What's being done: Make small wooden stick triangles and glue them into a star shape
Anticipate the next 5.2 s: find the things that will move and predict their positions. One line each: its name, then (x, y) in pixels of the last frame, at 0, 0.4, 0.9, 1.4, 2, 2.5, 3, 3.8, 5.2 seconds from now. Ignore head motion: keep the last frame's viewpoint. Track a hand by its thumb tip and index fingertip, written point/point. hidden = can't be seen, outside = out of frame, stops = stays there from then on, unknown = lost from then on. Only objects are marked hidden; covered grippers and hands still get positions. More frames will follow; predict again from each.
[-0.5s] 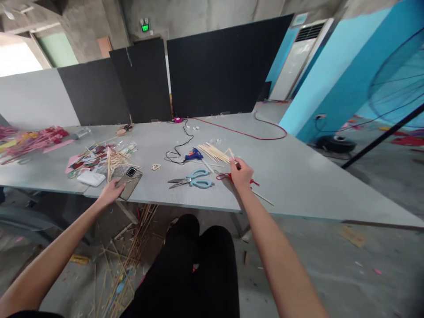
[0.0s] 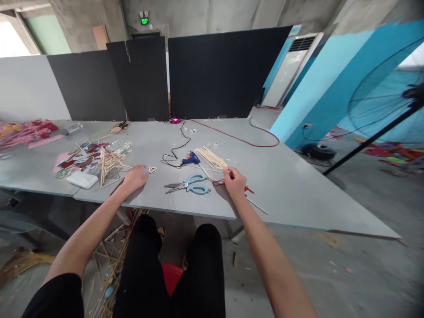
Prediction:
small wooden stick triangle piece: (152, 170) (160, 159) (156, 159) (156, 174) (163, 156) (160, 154) (159, 149) (173, 160) (175, 162)
wooden stick triangle: (227, 169) (224, 168) (189, 148) (170, 182) (173, 197) hidden hidden (176, 159) (176, 160)
left hand: (147, 174)/(146, 169) (165, 159)/(163, 158) (157, 157)/(157, 161) (157, 174)/(154, 178) (164, 158)/(167, 154) (158, 151)/(162, 151) (157, 147)/(160, 148) (171, 159)/(175, 160) (175, 161)/(179, 159)
right hand: (225, 169)/(224, 170) (222, 167)/(222, 170) (192, 150)/(189, 157) (172, 179)/(171, 182) (176, 192)/(175, 197) (130, 226)/(129, 223) unknown

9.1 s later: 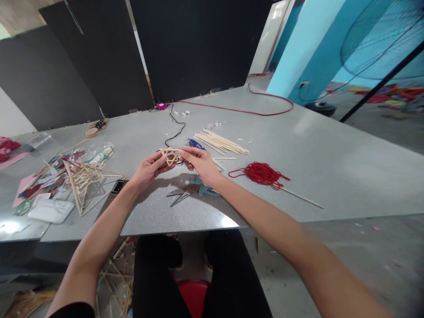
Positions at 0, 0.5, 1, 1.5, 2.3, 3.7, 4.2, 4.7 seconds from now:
wooden stick triangle: (171, 155) (170, 156) (172, 161) (178, 151) (175, 156) (174, 156) (171, 151) (172, 153)
right hand: (179, 152)/(177, 152) (179, 153)/(177, 153) (176, 157)/(176, 159) (180, 152)/(183, 155) (176, 159)/(178, 163) (179, 153)/(179, 155) (180, 148)/(178, 150) (182, 149)/(179, 151)

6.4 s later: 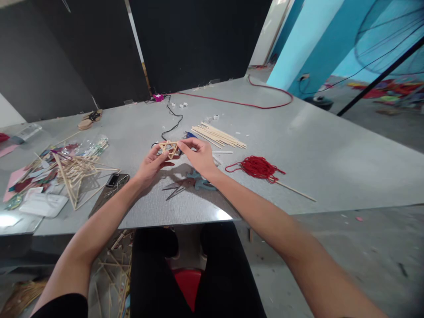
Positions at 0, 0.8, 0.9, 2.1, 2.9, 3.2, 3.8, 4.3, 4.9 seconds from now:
small wooden stick triangle piece: (168, 149) (168, 149) (168, 149) (168, 149) (168, 149) (168, 149) (165, 148) (156, 179) (153, 183)
wooden stick triangle: (170, 148) (170, 148) (170, 148) (170, 148) (170, 148) (170, 148) (167, 147) (159, 178) (153, 182)
left hand: (170, 152)/(171, 145) (169, 151)/(170, 144) (168, 151)/(170, 144) (168, 152)/(169, 144) (169, 151)/(170, 145) (169, 151)/(170, 145) (166, 151)/(166, 142) (147, 188)/(159, 181) (152, 194)/(151, 172)
right hand: (178, 143)/(176, 146) (177, 143)/(176, 145) (178, 143)/(176, 145) (177, 143)/(175, 144) (177, 143)/(175, 144) (177, 143)/(175, 144) (175, 144)/(173, 144) (164, 173)/(160, 174) (164, 180)/(161, 180)

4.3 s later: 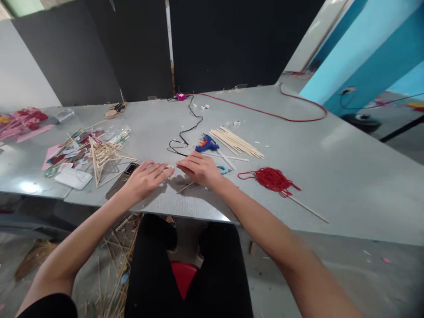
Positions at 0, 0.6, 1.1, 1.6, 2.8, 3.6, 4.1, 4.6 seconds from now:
left hand: (163, 177)/(174, 173) (165, 184)/(168, 164) (160, 175)/(167, 161) (159, 175)/(166, 168) (160, 176)/(163, 172) (158, 177)/(163, 174) stops
right hand: (180, 167)/(176, 167) (179, 173)/(176, 173) (171, 178)/(172, 171) (174, 176)/(171, 170) (183, 178)/(176, 173) stops

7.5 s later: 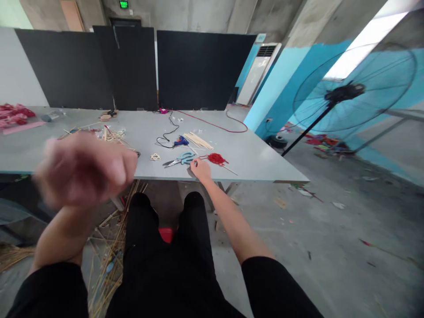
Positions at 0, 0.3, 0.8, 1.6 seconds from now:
left hand: (60, 157)/(119, 163) (147, 150)/(141, 137) (157, 163)/(153, 146) (158, 161)/(153, 148)

